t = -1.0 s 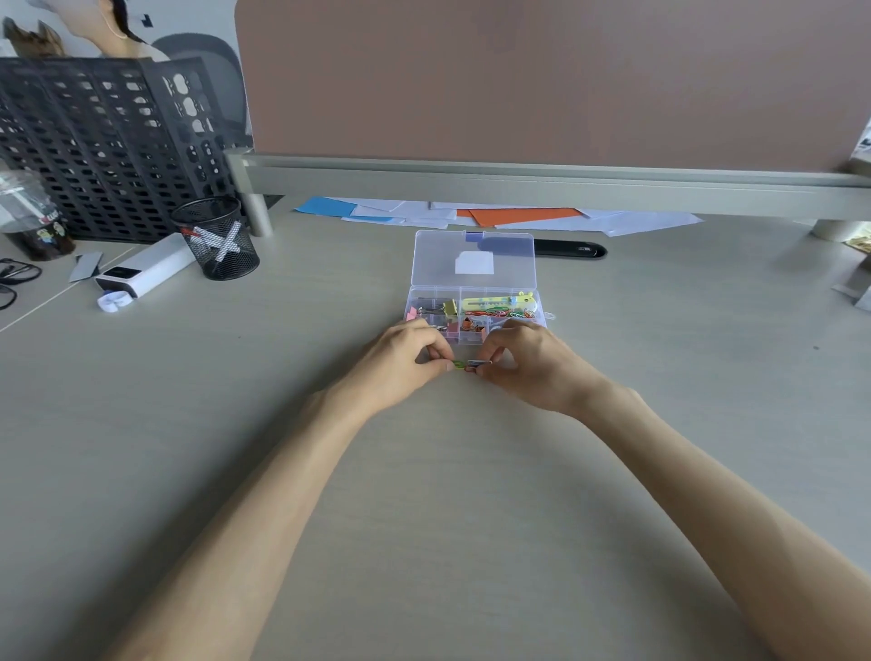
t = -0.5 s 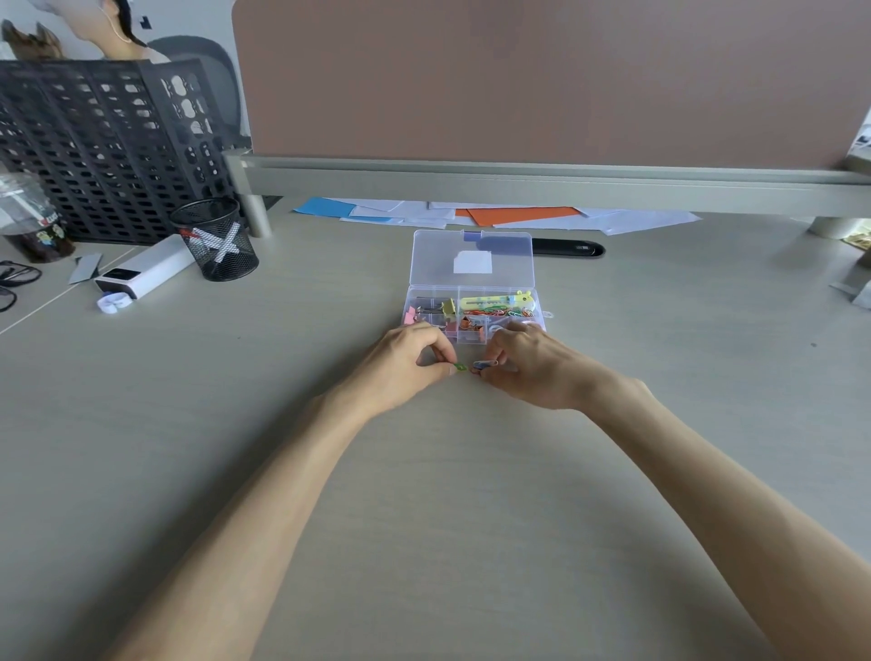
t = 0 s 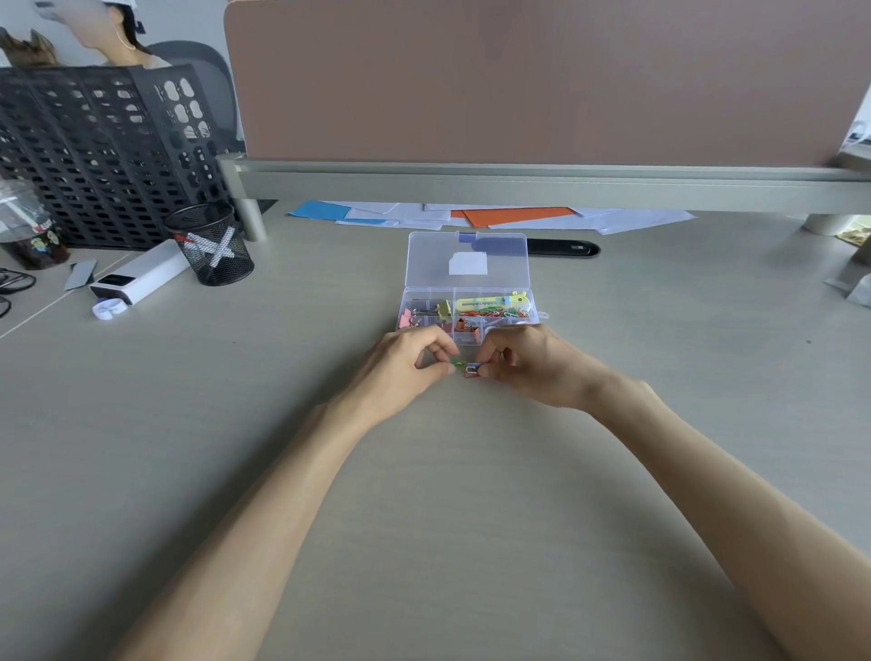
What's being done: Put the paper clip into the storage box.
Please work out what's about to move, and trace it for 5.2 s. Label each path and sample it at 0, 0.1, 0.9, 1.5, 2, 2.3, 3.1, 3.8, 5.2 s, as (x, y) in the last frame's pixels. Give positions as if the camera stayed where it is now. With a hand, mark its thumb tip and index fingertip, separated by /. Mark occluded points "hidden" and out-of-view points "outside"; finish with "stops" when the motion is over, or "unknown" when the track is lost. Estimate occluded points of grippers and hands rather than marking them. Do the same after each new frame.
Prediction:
green and red paper clips: (463, 367) (465, 367) (475, 366) (480, 366) (474, 367) (466, 367) (472, 367) (472, 355) (477, 300)
blue paper clip: (474, 367) (477, 361) (486, 363) (494, 357) (490, 361) (500, 355) (505, 367) (505, 366) (510, 302)
left hand: (451, 365)/(455, 357) (453, 363)/(456, 356) (474, 368)/(469, 366) (477, 369)/(471, 370) (472, 369)/(469, 369) (461, 362)/(460, 365) (472, 366)/(471, 363) (467, 355)/(465, 356) (471, 298)/(472, 300)
right hand: (481, 369)/(484, 369) (486, 364)/(484, 366) (498, 360)/(494, 361) (500, 353)/(496, 355) (495, 361)/(495, 365) (502, 356)/(503, 353) (502, 373)/(508, 369) (505, 368)/(512, 364) (516, 312)/(515, 305)

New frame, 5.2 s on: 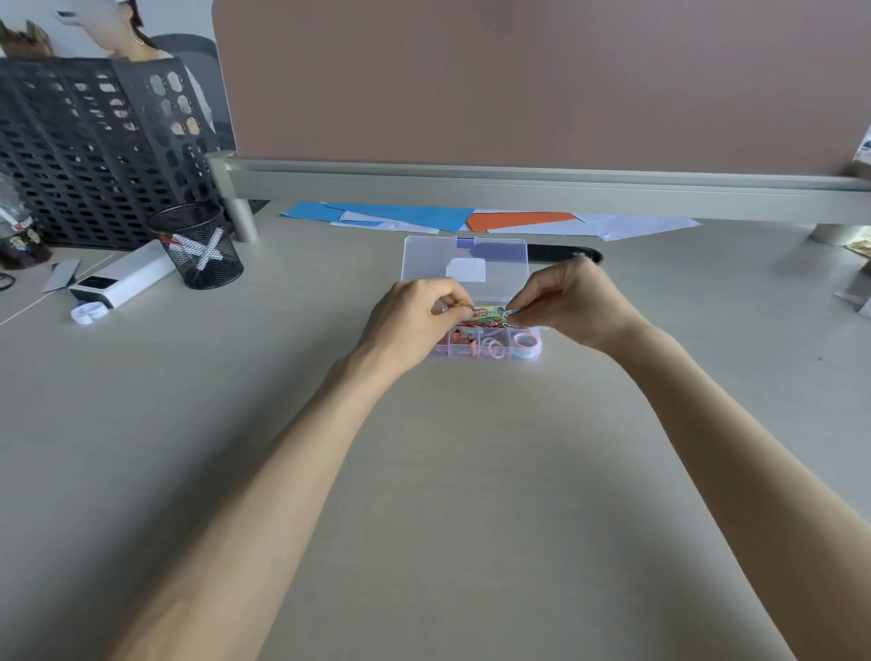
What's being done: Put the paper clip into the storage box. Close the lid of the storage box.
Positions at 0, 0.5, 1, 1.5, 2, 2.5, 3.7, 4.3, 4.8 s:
clear plastic storage box with hinged lid: (467, 301) (467, 301) (467, 301) (467, 301) (467, 301) (467, 301) (463, 333) stops
left hand: (468, 309)/(469, 311) (484, 312)/(485, 306) (487, 308)/(484, 309) (448, 305)/(478, 322) (435, 294)/(460, 306) (391, 282)/(396, 264) (392, 315)/(416, 317) (433, 330)/(442, 307) (461, 364)/(442, 305)
right hand: (515, 324)/(515, 316) (518, 319)/(509, 312) (510, 325)/(504, 315) (532, 312)/(503, 322) (540, 301)/(509, 305) (540, 279)/(542, 254) (520, 319)/(506, 326) (484, 338)/(485, 315) (478, 362)/(483, 316)

